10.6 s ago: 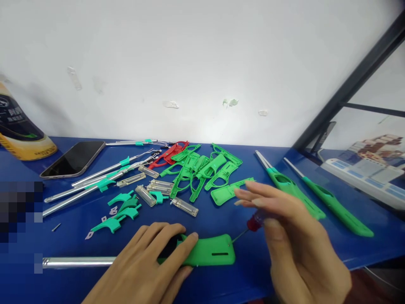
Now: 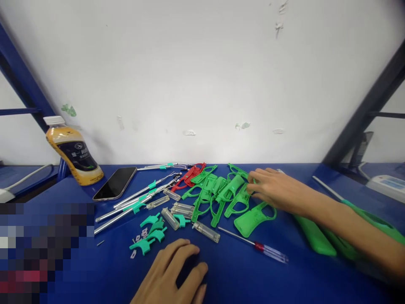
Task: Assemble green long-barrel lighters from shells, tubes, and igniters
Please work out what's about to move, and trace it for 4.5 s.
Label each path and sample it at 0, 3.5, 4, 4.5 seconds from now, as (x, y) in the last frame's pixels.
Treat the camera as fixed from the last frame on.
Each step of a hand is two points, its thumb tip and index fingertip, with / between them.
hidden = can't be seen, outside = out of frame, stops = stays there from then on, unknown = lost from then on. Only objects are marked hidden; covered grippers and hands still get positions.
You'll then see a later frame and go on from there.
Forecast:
green lighter shell half: (239, 200) hidden hidden (232, 292)
metal barrel tube with teal collar and wires: (131, 210) (151, 280) stops

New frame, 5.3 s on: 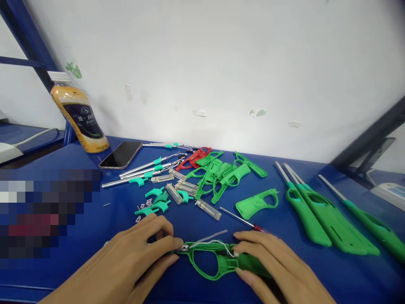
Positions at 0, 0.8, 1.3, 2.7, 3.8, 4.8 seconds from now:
teal plastic trigger: (146, 211) (146, 211) (147, 211) (178, 234) (215, 263) (215, 265)
left hand: (159, 252)/(182, 248) (162, 251)/(184, 251) (158, 211)/(161, 202) (150, 234)/(163, 227) (185, 243)/(208, 253) (174, 255)/(205, 254)
right hand: (240, 268)/(231, 249) (243, 264)/(230, 260) (243, 264)/(231, 262) (244, 265)/(231, 263) (245, 267)/(236, 272) (245, 271)/(235, 273)

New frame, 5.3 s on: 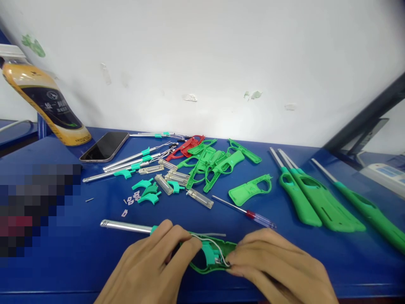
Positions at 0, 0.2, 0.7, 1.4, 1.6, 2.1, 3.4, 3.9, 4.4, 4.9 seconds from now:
metal barrel tube with teal collar and wires: (146, 230) (146, 230) (146, 229) (146, 227) (146, 227) (146, 229) hidden (142, 240) (145, 240) (146, 240)
left hand: (166, 247)/(198, 248) (170, 249)/(198, 248) (177, 253)/(200, 246) (164, 254)/(200, 246) (165, 251)/(201, 244) (164, 255)/(203, 246) unknown

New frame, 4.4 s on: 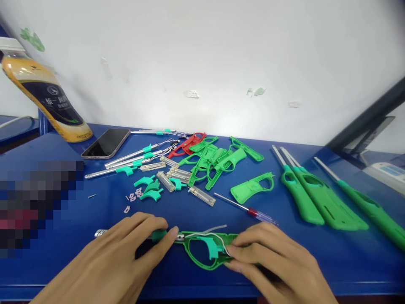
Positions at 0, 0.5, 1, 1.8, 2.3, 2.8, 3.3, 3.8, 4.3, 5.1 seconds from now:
clear fuel tank: (202, 196) (202, 196) (202, 196) (202, 196) (202, 196) (202, 196) (202, 196) (202, 196) (204, 196) (211, 208)
left hand: (131, 262)/(178, 235) (175, 237)/(190, 236) (162, 237)/(205, 232) (158, 243)/(203, 233) (155, 243)/(203, 234) (148, 249)/(205, 231) (177, 253)/(196, 230) (129, 208)/(140, 199) (120, 199)/(127, 208) (151, 215)/(159, 208)
right hand: (230, 257)/(230, 264) (241, 242)/(224, 227) (241, 246)/(218, 241) (244, 248)/(221, 249) (245, 243)/(219, 246) (245, 245)/(218, 244) (243, 244)/(217, 236) (242, 231)/(221, 219) (234, 222)/(203, 210) (229, 210)/(206, 200)

